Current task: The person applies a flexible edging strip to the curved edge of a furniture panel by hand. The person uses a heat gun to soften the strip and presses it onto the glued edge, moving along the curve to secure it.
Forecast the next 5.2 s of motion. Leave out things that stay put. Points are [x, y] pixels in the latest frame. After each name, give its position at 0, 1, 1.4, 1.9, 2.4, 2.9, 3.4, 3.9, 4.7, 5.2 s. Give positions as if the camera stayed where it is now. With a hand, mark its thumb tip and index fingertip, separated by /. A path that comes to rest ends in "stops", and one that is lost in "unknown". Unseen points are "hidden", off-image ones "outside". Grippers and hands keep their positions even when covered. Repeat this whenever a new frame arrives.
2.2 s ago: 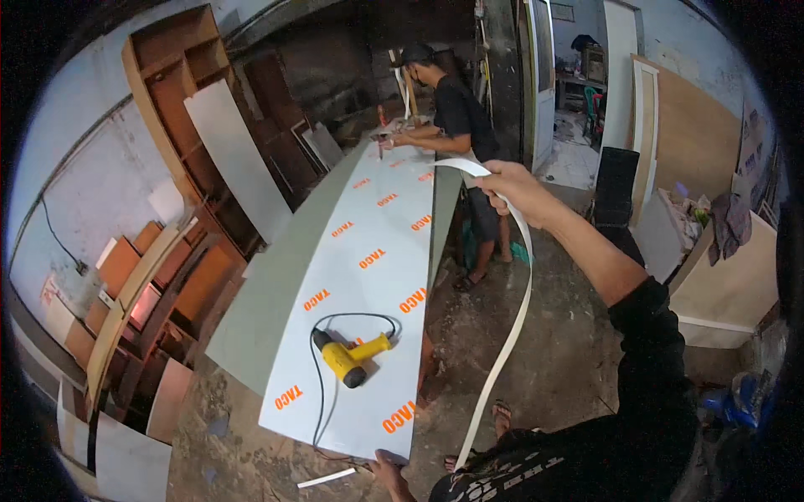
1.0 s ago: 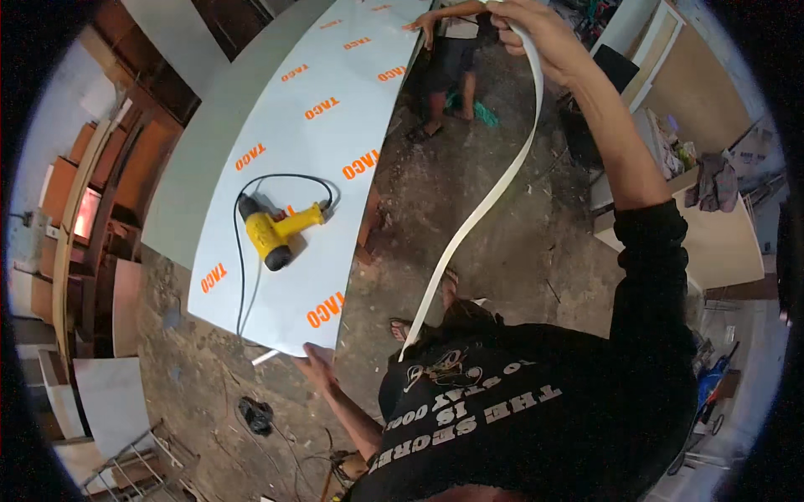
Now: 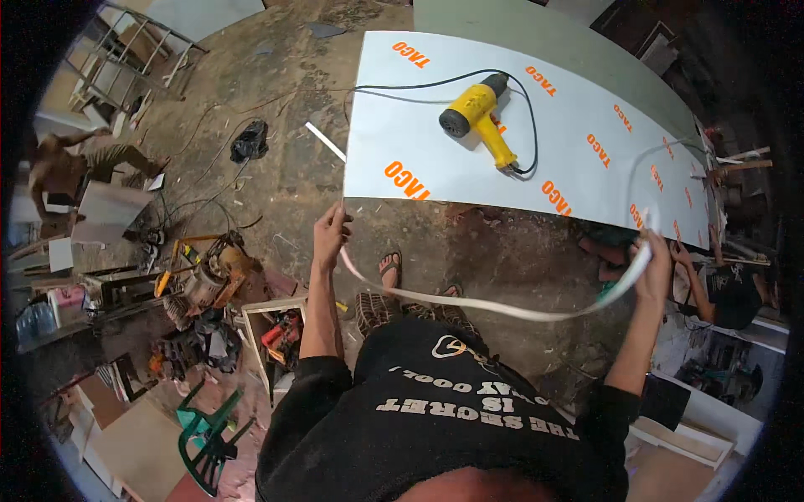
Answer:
yellow heat gun: [475, 108] [477, 105] [464, 109] [436, 119] [336, 173] [266, 127] [253, 281] [242, 260] [277, 165] [302, 163]
long white edging strip: [515, 311] [419, 252] [346, 278] [295, 213] [267, 236] [408, 125] [408, 125] [300, 281] [356, 287] [348, 295]
left hand: [341, 208]/[346, 203] [370, 272]/[367, 259] [348, 273]/[345, 257] [345, 245]/[349, 244] [356, 258]/[359, 261] [293, 223]/[310, 212] [338, 65]/[350, 65] [359, 243]/[377, 232] [384, 265]/[392, 271] [354, 279]/[365, 283]
right hand: [652, 233]/[648, 228] [497, 158]/[519, 132] [481, 139]/[489, 124] [484, 194]/[478, 168] [397, 257]/[415, 219] [266, 182]/[280, 168] [224, 263]/[241, 262] [217, 242]/[228, 244] [260, 148]/[269, 156] [291, 142]/[301, 149]

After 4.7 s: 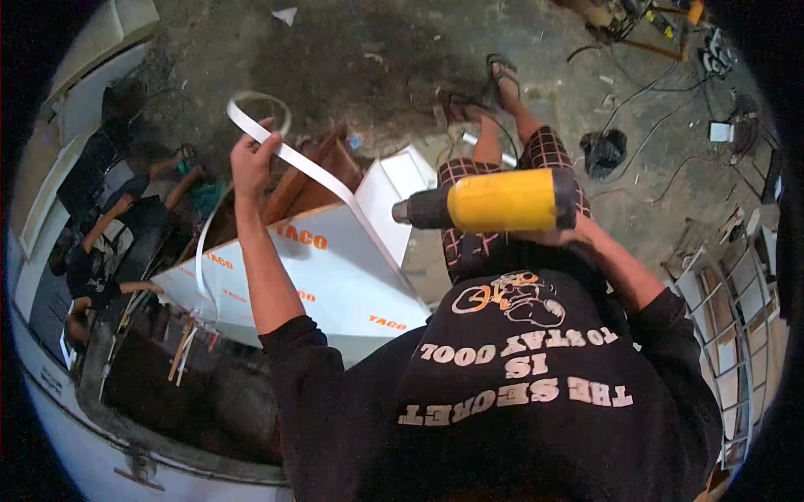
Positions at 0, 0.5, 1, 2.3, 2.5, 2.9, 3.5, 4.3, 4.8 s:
yellow heat gun: [496, 202] [462, 203] [450, 185] [451, 128] [455, 133] [458, 154] [459, 149] [466, 160] [459, 204]
long white edging strip: [251, 128] [264, 97] [267, 86] [256, 88] [248, 98] [241, 110] stops
left hand: [278, 133]/[276, 124] [284, 110]/[279, 104] [287, 102]/[279, 100] [280, 111]/[273, 105] [273, 118]/[267, 112] [269, 125]/[263, 120] [264, 134]/[259, 129] [267, 128]/[260, 123] [269, 125]/[262, 120]
right hand: [522, 234]/[509, 218] [475, 238]/[465, 224] [468, 221]/[462, 210] [482, 166]/[474, 150] [488, 173]/[480, 158] [487, 191]/[478, 173] [486, 185]/[477, 170] [487, 194]/[478, 182] [484, 230]/[472, 214]

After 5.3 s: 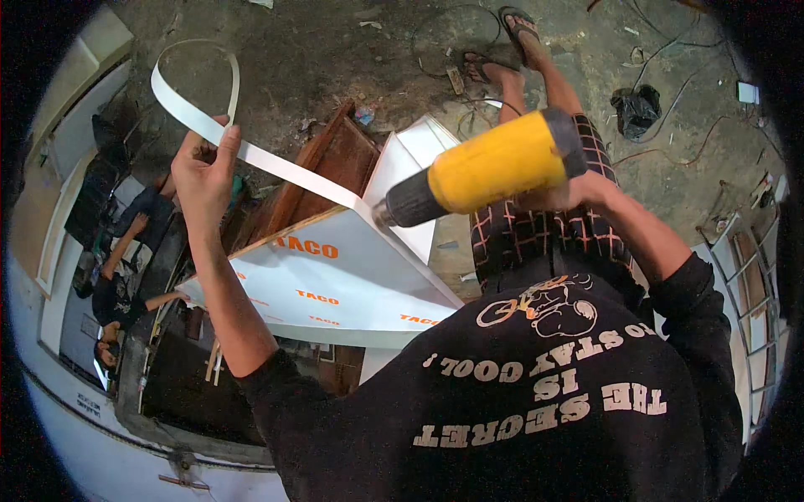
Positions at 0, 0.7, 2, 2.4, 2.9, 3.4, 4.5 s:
yellow heat gun: [490, 167] [428, 45] [421, 46] [428, 44] [428, 41] [421, 43] [677, 49]
long white edging strip: [199, 122] [203, 130] [212, 161] [220, 182] [230, 204] [233, 213] [249, 223]
left hand: [234, 128]/[229, 123] [236, 134]/[232, 129] [242, 161]/[239, 157] [249, 180]/[248, 178] [259, 197]/[261, 197] [264, 207]/[264, 208] [282, 216]/[278, 217]
right hand: [522, 204]/[508, 186] [515, 66]/[497, 51] [517, 73]/[508, 62] [516, 58]/[497, 42] [505, 63]/[487, 50] [497, 61]/[477, 50] [683, 117]/[681, 92]

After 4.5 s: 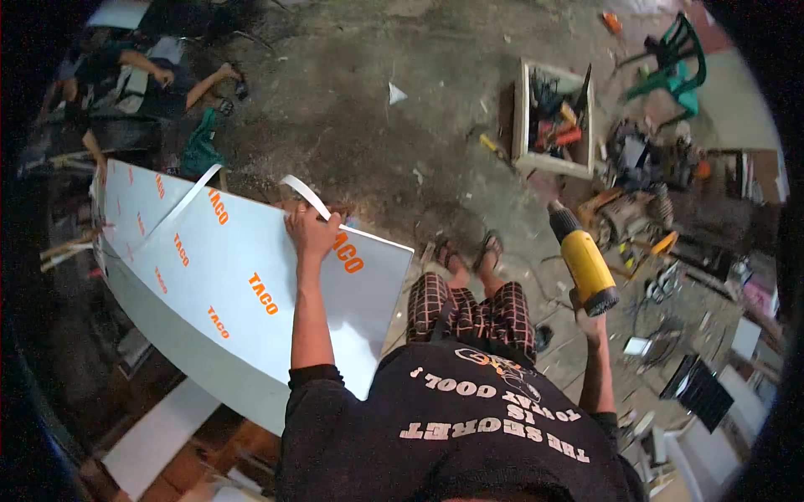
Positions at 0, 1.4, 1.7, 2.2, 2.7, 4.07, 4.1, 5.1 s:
yellow heat gun: [584, 264] [444, 19] [311, 25] [165, 131] [189, 125] [212, 151] [214, 150] [205, 167]
long white edging strip: [306, 195] [239, 159] [196, 182] [209, 184] [236, 180] [220, 166] [226, 165] [154, 160]
left hand: [334, 215]/[325, 214] [336, 210]/[320, 199] [334, 218]/[327, 211] [331, 199]/[326, 198] [343, 190]/[341, 198] [327, 190]/[323, 193] [331, 188]/[327, 191] [292, 218]/[298, 219]
right hand: [574, 293]/[578, 282] [458, 37]/[455, 31] [330, 29]/[332, 28] [179, 118]/[171, 122] [202, 121]/[199, 123] [205, 133]/[201, 155] [206, 133]/[202, 154] [205, 156]/[207, 175]

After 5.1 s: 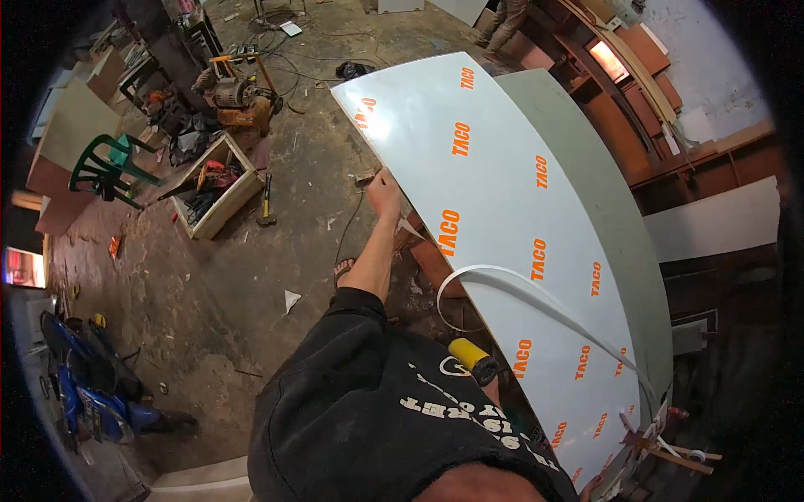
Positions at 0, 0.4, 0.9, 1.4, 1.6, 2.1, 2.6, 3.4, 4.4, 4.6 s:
yellow heat gun: [471, 359] [472, 356] [460, 352] [409, 308] [352, 236] [390, 99] [453, 100] [450, 95] [438, 98] [438, 98]
long white edging strip: [446, 281] [439, 286] [432, 277] [287, 74] [287, 74] [287, 74] [287, 74] [287, 74] [456, 326] [475, 297]
left hand: [386, 168]/[389, 176] [384, 167]/[388, 176] [382, 158]/[378, 161] [379, 190]/[378, 185] [303, 176]/[305, 185] [332, 101]/[337, 97] [349, 113]/[351, 102] [337, 111]/[340, 100] [384, 184]/[383, 189] [381, 186]/[382, 196]
right hand: [461, 367]/[476, 352] [461, 360]/[474, 346] [455, 352]/[466, 340] [408, 329]/[420, 320] [356, 258]/[365, 250] [371, 139]/[387, 134] [460, 117]/[457, 115] [463, 105]/[443, 116] [463, 324]/[465, 318] [468, 358]/[474, 353]

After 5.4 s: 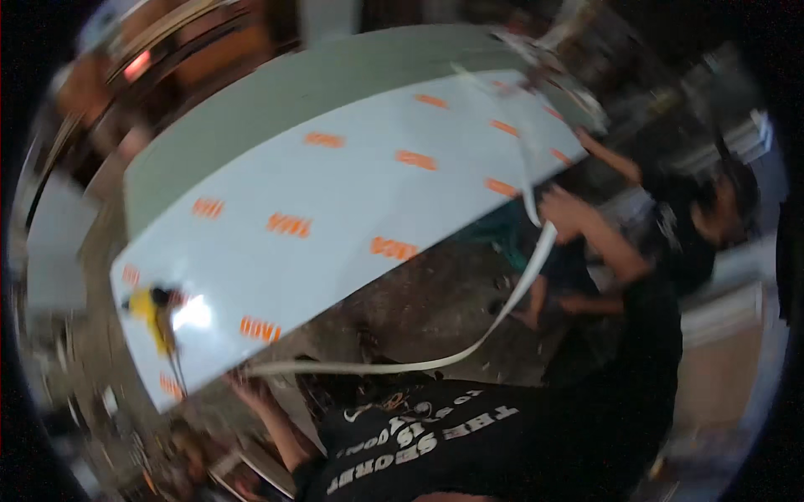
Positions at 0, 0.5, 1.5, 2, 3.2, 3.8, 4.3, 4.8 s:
long white edging strip: [484, 339] [501, 267] [411, 329] [455, 293] [347, 429] [345, 420] [347, 423] [348, 428]
left hand: [225, 374]/[226, 362] [226, 381]/[222, 373] [296, 339]/[301, 328] [327, 327]/[326, 315] [350, 313]/[347, 304] [351, 308]/[348, 299] [348, 309]/[346, 302] [351, 315]/[347, 308]
right hand: [553, 236]/[549, 225] [646, 204]/[645, 195] [575, 193]/[574, 178] [579, 192]/[583, 184] [283, 323]/[281, 326] [295, 295]/[293, 302] [309, 324]/[302, 310] [307, 317]/[303, 303]

